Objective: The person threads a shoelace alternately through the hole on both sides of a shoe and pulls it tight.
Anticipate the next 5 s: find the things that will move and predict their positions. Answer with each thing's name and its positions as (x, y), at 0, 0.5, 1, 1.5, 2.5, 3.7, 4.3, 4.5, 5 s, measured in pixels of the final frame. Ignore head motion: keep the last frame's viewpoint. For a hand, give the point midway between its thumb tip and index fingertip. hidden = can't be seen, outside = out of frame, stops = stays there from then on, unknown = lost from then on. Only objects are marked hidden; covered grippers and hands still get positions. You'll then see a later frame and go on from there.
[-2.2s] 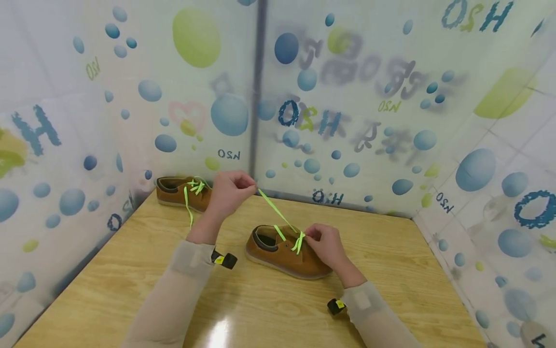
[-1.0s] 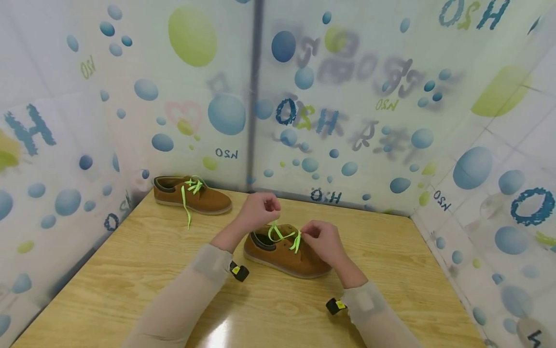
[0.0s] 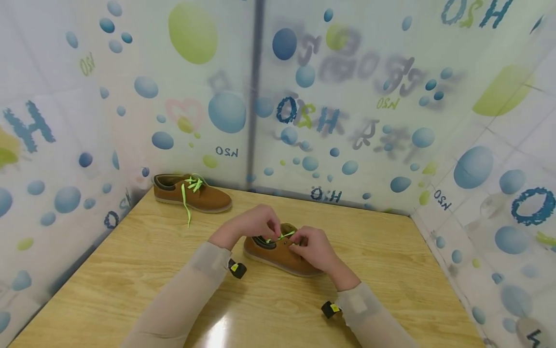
neon green shoelace: (286, 235) (290, 234) (289, 237) (290, 234) (294, 239) (297, 237) (294, 241) stops
left hand: (273, 239) (277, 238) (279, 242) (280, 243) (280, 242) (280, 242) (280, 241) (279, 241) (280, 227)
right hand: (285, 246) (285, 246) (285, 246) (282, 244) (298, 236) (317, 229) (277, 281) (283, 280) (304, 244)

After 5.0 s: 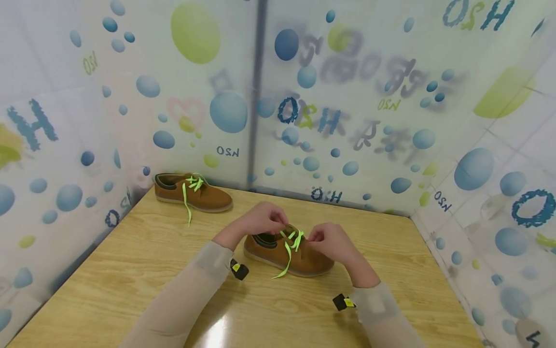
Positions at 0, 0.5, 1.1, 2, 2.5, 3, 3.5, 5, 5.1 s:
left hand: (281, 227) (272, 219) (274, 225) (266, 211) (267, 207) (261, 189) (269, 194) (280, 232) (281, 232)
right hand: (304, 244) (300, 244) (295, 246) (296, 242) (291, 233) stops

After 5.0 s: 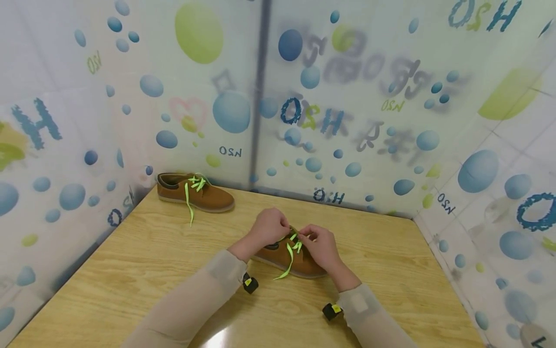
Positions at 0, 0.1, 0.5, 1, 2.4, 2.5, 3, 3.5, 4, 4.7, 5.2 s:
left hand: (282, 233) (283, 232) (289, 229) (293, 230) (287, 230) (287, 231) (287, 230) (287, 230) (287, 230) (286, 229) (278, 221)
right hand: (294, 236) (294, 236) (296, 239) (296, 234) (319, 217) (321, 216) (332, 210) (332, 219) (322, 238) (315, 250) (308, 258)

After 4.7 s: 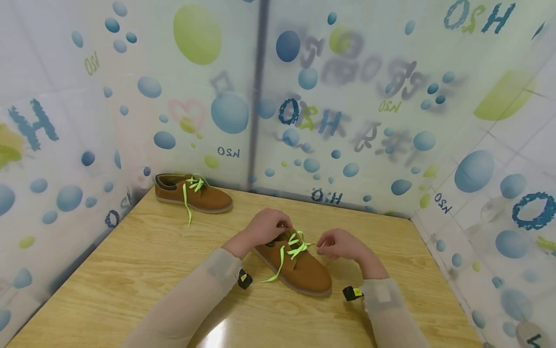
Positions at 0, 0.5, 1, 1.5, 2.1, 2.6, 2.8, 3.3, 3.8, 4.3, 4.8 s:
brown leather shoe: (293, 263) (289, 253) (286, 252) (286, 252) (285, 251) (284, 251) (284, 250) (284, 251) (267, 251) (250, 252) (236, 253)
neon green shoelace: (297, 246) (288, 239) (288, 237) (288, 237) (287, 238) (286, 237) (286, 237) (286, 237) (269, 239) (250, 239) (236, 239)
left hand: (284, 229) (276, 221) (275, 229) (271, 236) (267, 239) (267, 240) (267, 240) (265, 240) (248, 241) (230, 241) (217, 242)
right hand: (313, 250) (307, 258) (306, 257) (307, 257) (306, 256) (306, 256) (306, 256) (304, 256) (289, 257) (276, 260) (266, 261)

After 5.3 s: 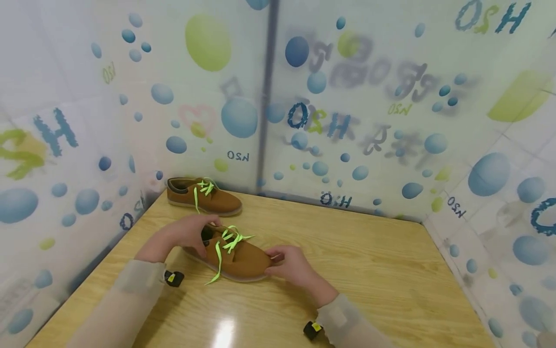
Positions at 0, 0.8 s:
brown leather shoe: (228, 255) (200, 236)
neon green shoelace: (228, 241) (200, 223)
left hand: (209, 244) (177, 223)
right hand: (259, 263) (231, 241)

